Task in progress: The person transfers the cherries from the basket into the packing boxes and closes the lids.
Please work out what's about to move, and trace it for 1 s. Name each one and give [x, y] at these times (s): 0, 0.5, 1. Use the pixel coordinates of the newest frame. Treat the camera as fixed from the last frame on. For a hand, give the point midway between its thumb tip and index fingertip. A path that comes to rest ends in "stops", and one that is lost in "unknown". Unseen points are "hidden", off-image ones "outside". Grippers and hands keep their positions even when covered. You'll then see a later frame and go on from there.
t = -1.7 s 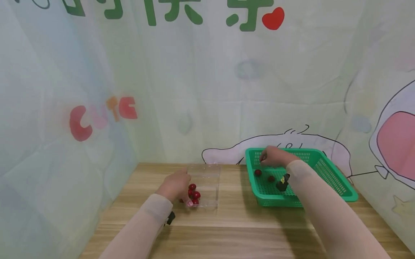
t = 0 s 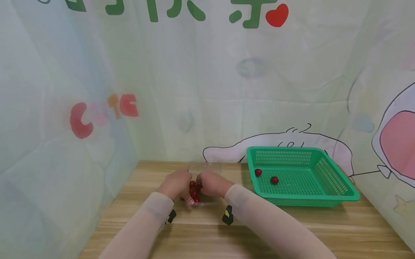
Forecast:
right hand: [192, 187] [195, 181] [221, 160]

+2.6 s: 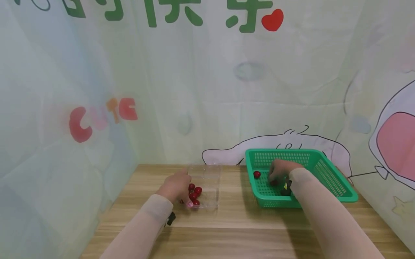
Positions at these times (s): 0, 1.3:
red cherry: [273, 181] [231, 160]
right hand: [261, 181] [219, 167]

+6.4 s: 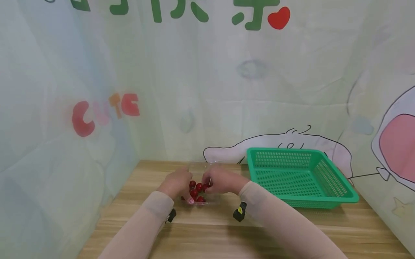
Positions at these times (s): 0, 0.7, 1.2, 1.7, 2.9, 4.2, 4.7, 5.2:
red cherry: [201, 200] [201, 200] [201, 200] [201, 200] [201, 200] [204, 193] stops
left hand: [184, 192] [185, 187] [187, 184] [176, 171] [176, 170] [176, 175] stops
right hand: [198, 189] [196, 184] [209, 169] [213, 170] [211, 171] [214, 171] [214, 176] [212, 176]

